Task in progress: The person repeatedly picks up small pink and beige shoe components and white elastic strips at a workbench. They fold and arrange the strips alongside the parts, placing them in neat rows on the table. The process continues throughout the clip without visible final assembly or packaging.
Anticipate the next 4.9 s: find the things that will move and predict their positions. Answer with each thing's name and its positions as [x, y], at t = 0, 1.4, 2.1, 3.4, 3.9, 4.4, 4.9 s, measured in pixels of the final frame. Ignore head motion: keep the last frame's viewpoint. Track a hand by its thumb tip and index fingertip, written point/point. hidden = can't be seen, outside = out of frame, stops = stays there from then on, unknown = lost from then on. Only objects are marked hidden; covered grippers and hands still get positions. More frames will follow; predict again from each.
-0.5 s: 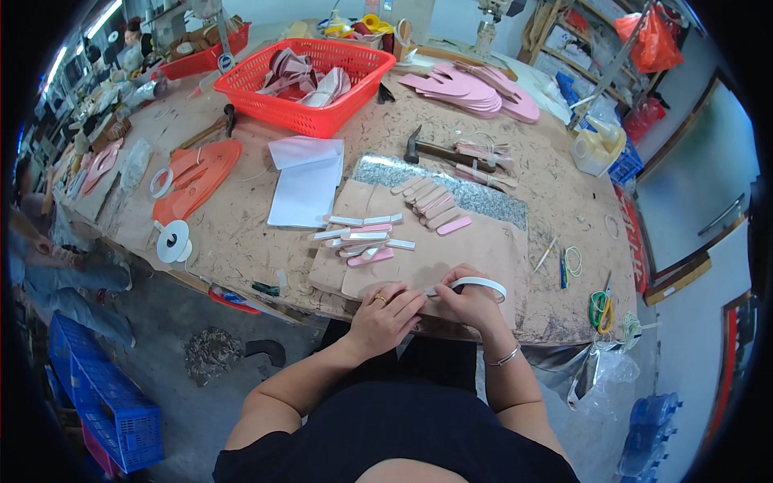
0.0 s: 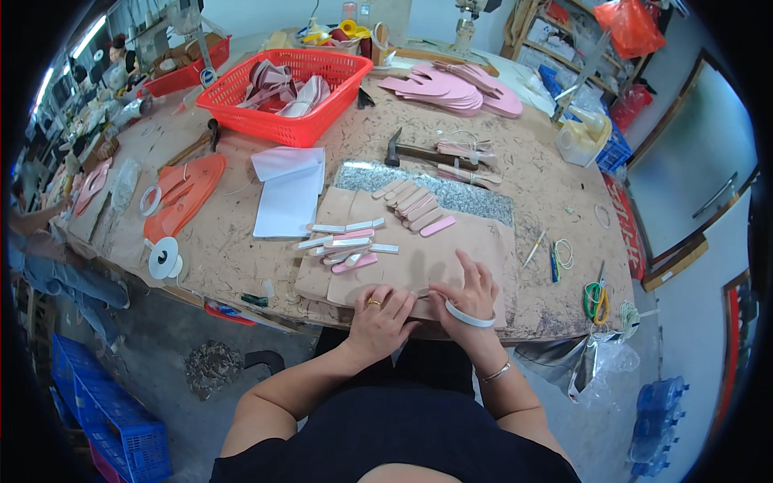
white tape roll: [470, 316] [463, 317] [507, 299] [475, 281] [474, 281] [480, 303] [495, 282]
small pink and beige shoe strap: [419, 295] [400, 297] hidden hidden hidden hidden hidden
small pink and beige shoe strap: [437, 226] [437, 226] [443, 221] [421, 286] [422, 285] [427, 285] [436, 281]
left hand: [414, 325]/[413, 296] [397, 299]/[404, 292] [431, 233]/[432, 227] [419, 317]/[415, 290] [420, 317]/[417, 288] [420, 324]/[419, 286] [421, 325]/[419, 287]
right hand: [435, 293]/[444, 276] [425, 307]/[431, 306] [485, 275]/[489, 272] [433, 281]/[440, 272] [433, 278]/[439, 270] [451, 277]/[469, 253] [459, 274]/[468, 274]

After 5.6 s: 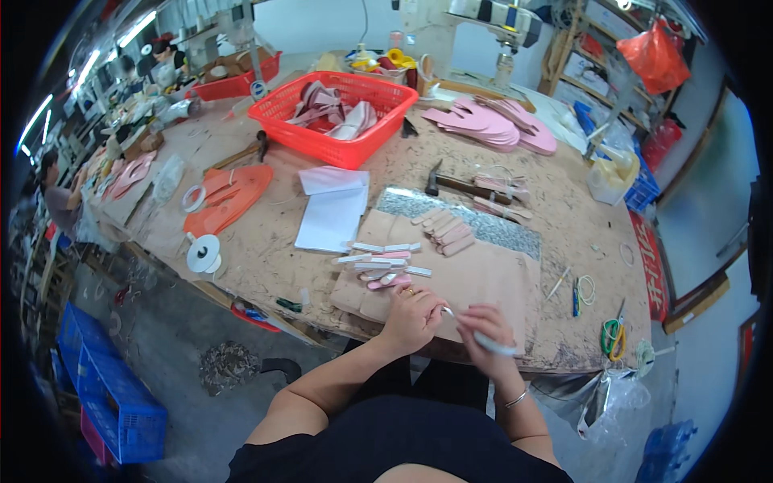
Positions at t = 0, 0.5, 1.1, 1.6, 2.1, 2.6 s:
white tape roll: [495, 345] [520, 332] [524, 326] [494, 319] [492, 346] [514, 325]
small pink and beige shoe strap: [443, 310] [371, 235] stops
small pink and beige shoe strap: [459, 245] [457, 245] [455, 313] [441, 316] [449, 315] [458, 316]
left hand: [436, 305]/[441, 304] [439, 253]/[444, 242] [444, 320]/[443, 308] [432, 340]/[431, 325] [438, 346]/[441, 316] [438, 344]/[440, 316]
right hand: [457, 327]/[458, 318] [500, 306]/[501, 301] [491, 307]/[494, 309] [452, 313]/[460, 315] [465, 320]/[477, 309] [482, 313]/[491, 310]

